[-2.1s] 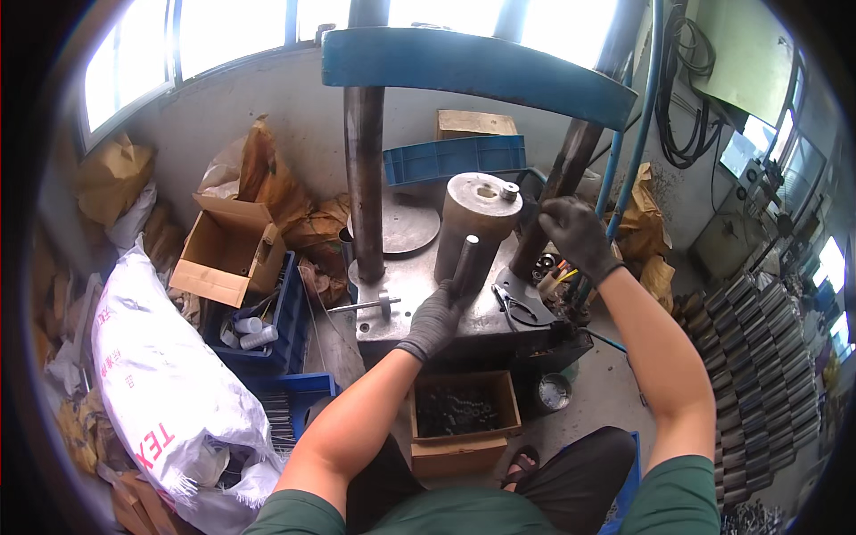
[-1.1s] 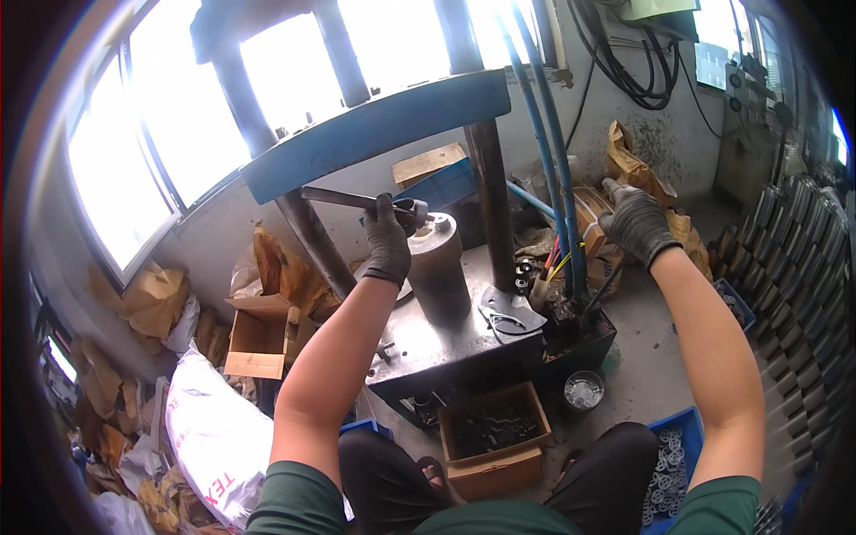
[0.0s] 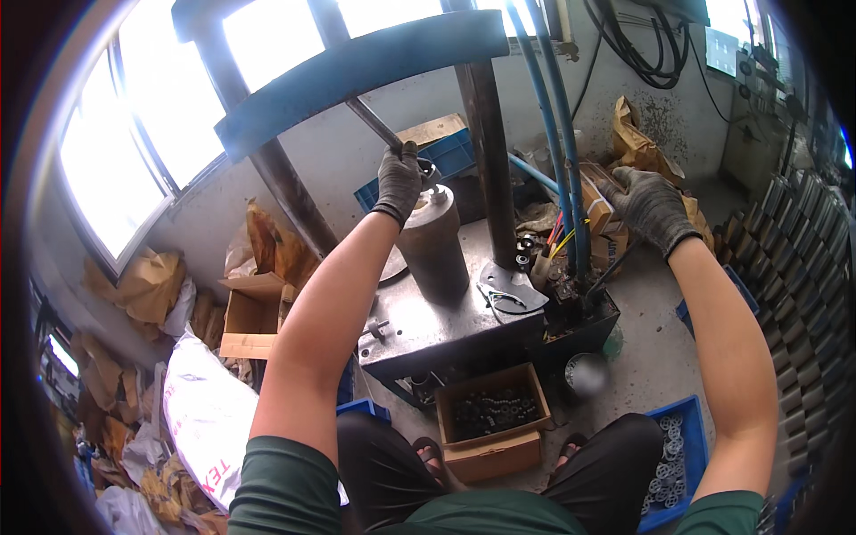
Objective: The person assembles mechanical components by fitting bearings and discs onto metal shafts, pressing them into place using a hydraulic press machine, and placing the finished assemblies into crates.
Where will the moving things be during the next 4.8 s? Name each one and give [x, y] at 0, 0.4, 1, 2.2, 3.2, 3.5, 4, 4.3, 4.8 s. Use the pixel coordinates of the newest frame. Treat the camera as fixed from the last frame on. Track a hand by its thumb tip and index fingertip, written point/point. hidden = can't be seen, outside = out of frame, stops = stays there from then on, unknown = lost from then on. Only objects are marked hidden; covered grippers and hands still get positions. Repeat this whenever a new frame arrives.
steel sleeve tube: [376, 124] [413, 109] [415, 107] [421, 103] [419, 107] [420, 105] [426, 106] [416, 107] [419, 106]
metal shaft with rotor: [423, 171] [437, 170] stops
press lever with ball knob: [613, 267] [617, 277] [601, 312] [622, 334] [618, 328] [623, 331] [616, 274] [613, 323] [622, 335]
left hand: [412, 140]/[414, 148] [433, 133]/[434, 143] [435, 133]/[435, 145] [440, 134]/[437, 142] stops
right hand: [605, 185]/[619, 178] [613, 203]/[628, 192] [618, 348]/[628, 324] [654, 390]/[648, 379] [653, 382]/[647, 369] [653, 391]/[647, 380] [645, 192]/[645, 170] [651, 371]/[639, 347] [655, 392]/[645, 377]

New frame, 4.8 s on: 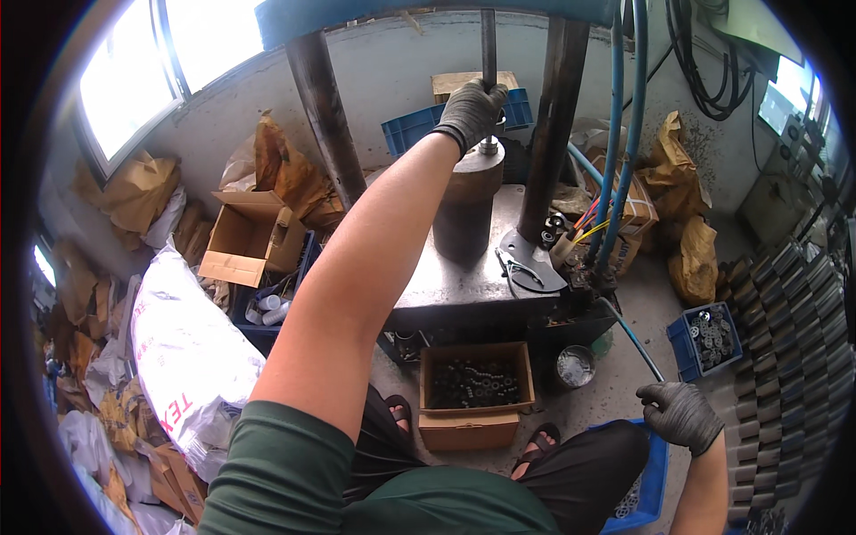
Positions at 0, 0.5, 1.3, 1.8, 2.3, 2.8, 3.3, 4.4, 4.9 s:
steel sleeve tube: [488, 49] [489, 48] [489, 50] [489, 51] [491, 52] [476, 50] [407, 169] [437, 275] [437, 275]
metal shaft with rotor: [492, 124] [493, 126] [493, 127] [493, 128] [496, 127] [486, 121] [469, 272] [495, 338] [491, 339]
press lever with ball knob: [635, 341] [636, 337] [635, 336] [637, 339] [641, 328] [648, 264] [656, 290] [655, 330] [655, 330]
small steel bearing: [488, 147] [488, 147] [488, 147] [488, 147] [488, 147] [483, 143] [480, 298] hidden hidden
left hand: [506, 88]/[496, 98] [507, 88]/[497, 96] [506, 91]/[496, 99] [505, 92]/[496, 100] [508, 90]/[501, 99] [491, 86]/[491, 92] [429, 204]/[464, 211] [481, 327]/[489, 313] [494, 355]/[496, 317]
right hand: [654, 405]/[646, 388] [658, 393]/[653, 379] [653, 398]/[646, 385] [657, 396]/[651, 385] [677, 354]/[676, 341] [684, 181]/[683, 174] [700, 230]/[700, 222] [509, 346]/[493, 328] [515, 343]/[484, 353]

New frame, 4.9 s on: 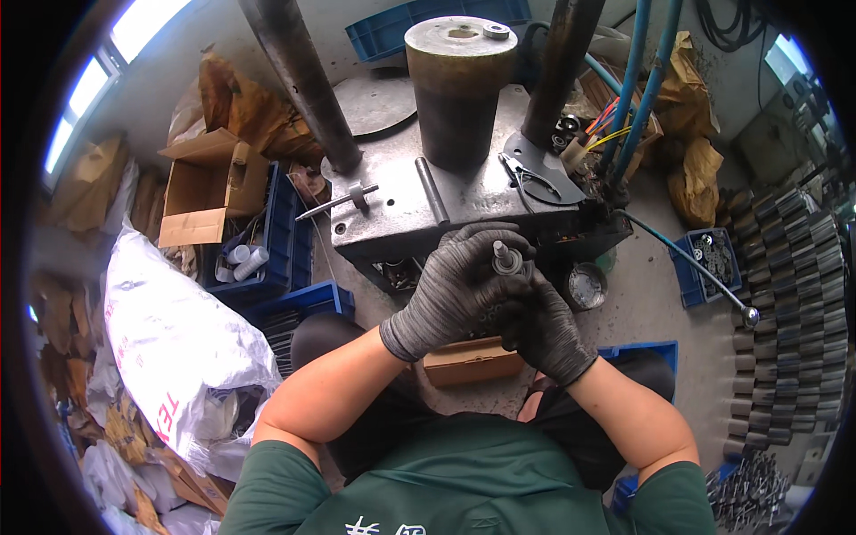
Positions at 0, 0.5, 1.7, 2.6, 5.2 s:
metal shaft with rotor: [511, 267] [533, 306] [477, 280] [686, 526] hidden
metal shaft with rotor: [350, 198] [350, 198] [350, 198] [350, 198] [349, 166]
left hand: [520, 290]/[520, 241] [510, 316]/[542, 292] [452, 253]/[452, 233] [502, 324]/[498, 308] [376, 163]/[378, 170]
right hand: [536, 268]/[500, 282] [559, 256]/[503, 276] [475, 321]/[473, 289] [710, 526]/[708, 524] [477, 331]/[475, 313]

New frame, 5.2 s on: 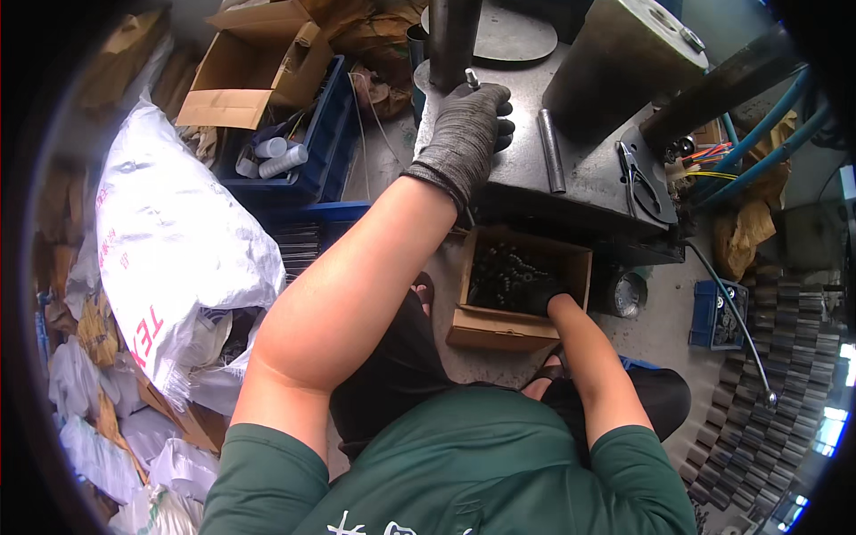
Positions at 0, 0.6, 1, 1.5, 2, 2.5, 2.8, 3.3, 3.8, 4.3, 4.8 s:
metal shaft with rotor: [473, 86] [489, 92] [492, 97] [519, 126] [608, 226] [641, 331] [642, 332] [631, 331] [626, 331] stops
small steel bearing: hidden hidden hidden hidden hidden [658, 240] [655, 244] [639, 261] [631, 264] [631, 264] [600, 258]
left hand: [498, 95]/[493, 103] [510, 109]/[512, 104] [505, 126]/[503, 119] [517, 93]/[514, 91] [609, 243]/[599, 196] [600, 345]/[599, 306] [602, 342]/[602, 300] [594, 343]/[598, 299] [593, 344]/[597, 298] [592, 340]/[597, 299] [594, 331]/[597, 291]
right hand: [512, 301]/[513, 280] [489, 300]/[490, 280] [504, 302]/[504, 283] [575, 227]/[585, 218] [642, 195]/[643, 180] [668, 254]/[666, 225] [665, 259]/[661, 233] [649, 257]/[629, 239] [641, 256]/[620, 242] [643, 260]/[620, 241] [612, 255]/[591, 247]

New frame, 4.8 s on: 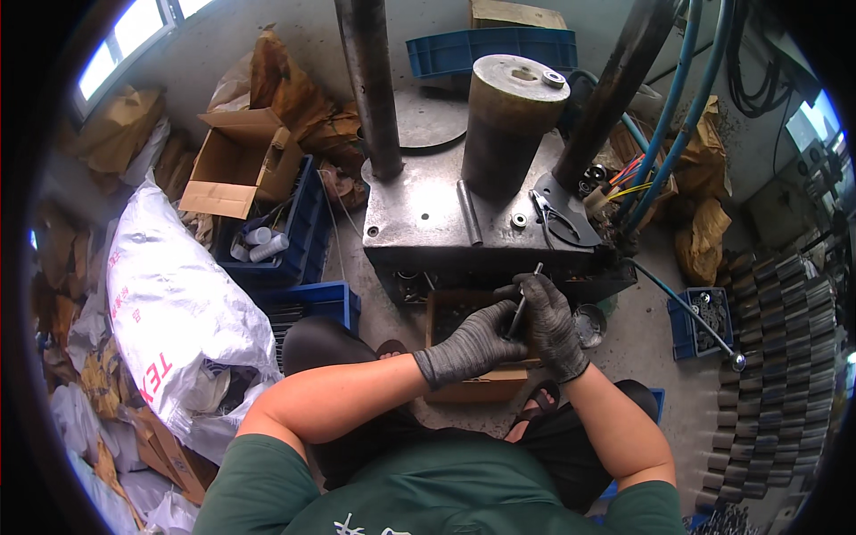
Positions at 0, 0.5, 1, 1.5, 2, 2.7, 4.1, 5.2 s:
steel sleeve tube: [469, 214] [469, 214] [469, 214] [464, 199] [480, 169] [500, 171] outside outside
metal shaft with rotor: [514, 328] [504, 316] [495, 293] [480, 258] hidden hidden [541, 44] [546, 53]
press lever with ball knob: [689, 309] [689, 309] [689, 309] [689, 309] [689, 309] [689, 309] [660, 285] [659, 286]
small steel bearing: [522, 290] [504, 293] [485, 263] [476, 243] hidden hidden hidden hidden
small steel bearing: [519, 221] [519, 221] [519, 221] [518, 219] [532, 162] [550, 80] [538, 78] [538, 78]
left hand: [530, 353]/[531, 319] [524, 325]/[519, 309] [500, 278]/[505, 281] [489, 245]/[491, 252] [487, 199]/[477, 186] [489, 208]/[478, 193] [537, 4]/[530, 11] [567, 12]/[554, 15]
right hand: [528, 282]/[513, 282] [506, 289]/[511, 277] [533, 287]/[536, 259] [519, 227]/[528, 223] [556, 167]/[560, 158] [550, 77]/[558, 72] [698, 327]/[694, 312] [698, 330]/[695, 320]

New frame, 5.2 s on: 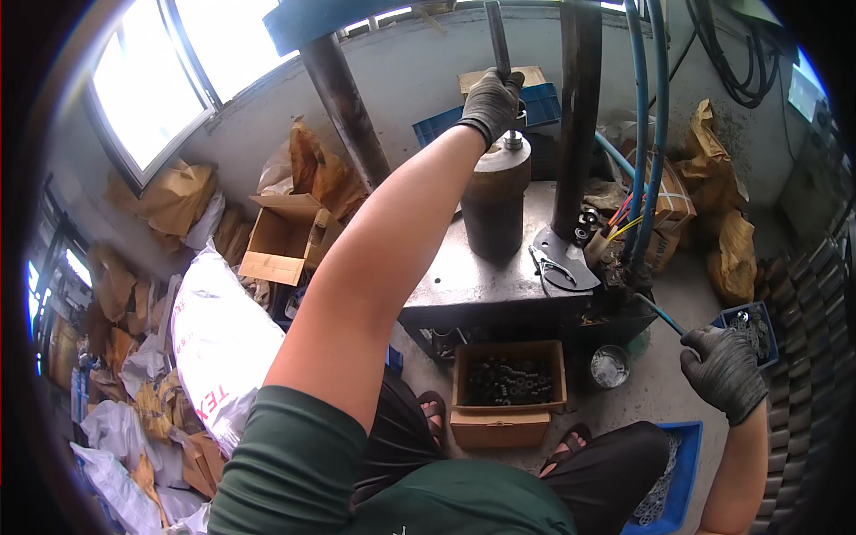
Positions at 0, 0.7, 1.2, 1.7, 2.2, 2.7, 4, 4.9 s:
press lever with ball knob: [662, 316] [660, 326] [658, 347] [665, 344] [663, 339] [679, 286] [659, 324] [663, 337]
right hand: [691, 352]/[690, 342] [687, 378]/[680, 366] [673, 419]/[671, 414] [682, 408]/[678, 394] [687, 402]/[681, 387] [735, 205]/[735, 180] [703, 359]/[696, 335] [688, 395]/[683, 378]

